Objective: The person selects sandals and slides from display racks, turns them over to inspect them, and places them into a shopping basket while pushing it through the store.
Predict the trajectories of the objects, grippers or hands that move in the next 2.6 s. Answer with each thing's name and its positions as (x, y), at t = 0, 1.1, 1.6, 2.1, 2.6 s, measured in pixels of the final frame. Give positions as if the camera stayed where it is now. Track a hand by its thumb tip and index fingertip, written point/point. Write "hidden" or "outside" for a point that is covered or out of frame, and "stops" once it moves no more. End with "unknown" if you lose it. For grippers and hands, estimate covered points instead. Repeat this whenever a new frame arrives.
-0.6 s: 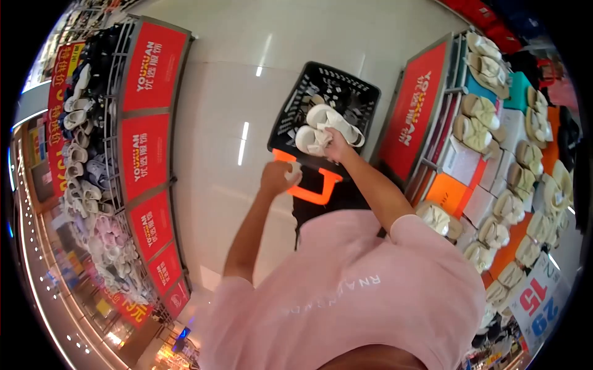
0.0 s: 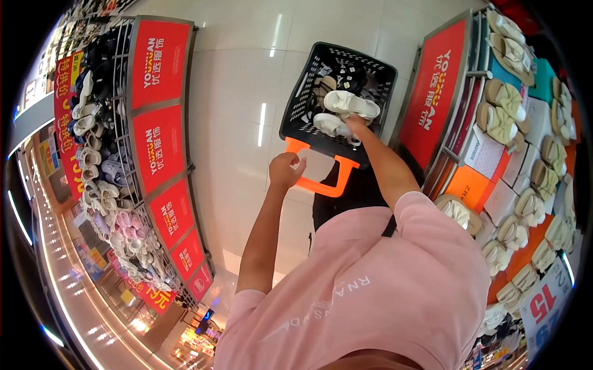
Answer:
pair of white sandals: (345, 113) (239, 175) stops
black shopping basket with orange handle: (339, 105) (295, 110) (285, 100) (269, 86) (258, 103)
left hand: (304, 160)/(295, 164) (328, 165)/(323, 162) (353, 138)/(349, 122) (344, 102)/(337, 98) (325, 71)/(321, 71)
right hand: (343, 118)/(347, 120) (354, 168)/(351, 159) (370, 105)/(366, 100) (334, 60)/(330, 62) (291, 44)/(290, 47)

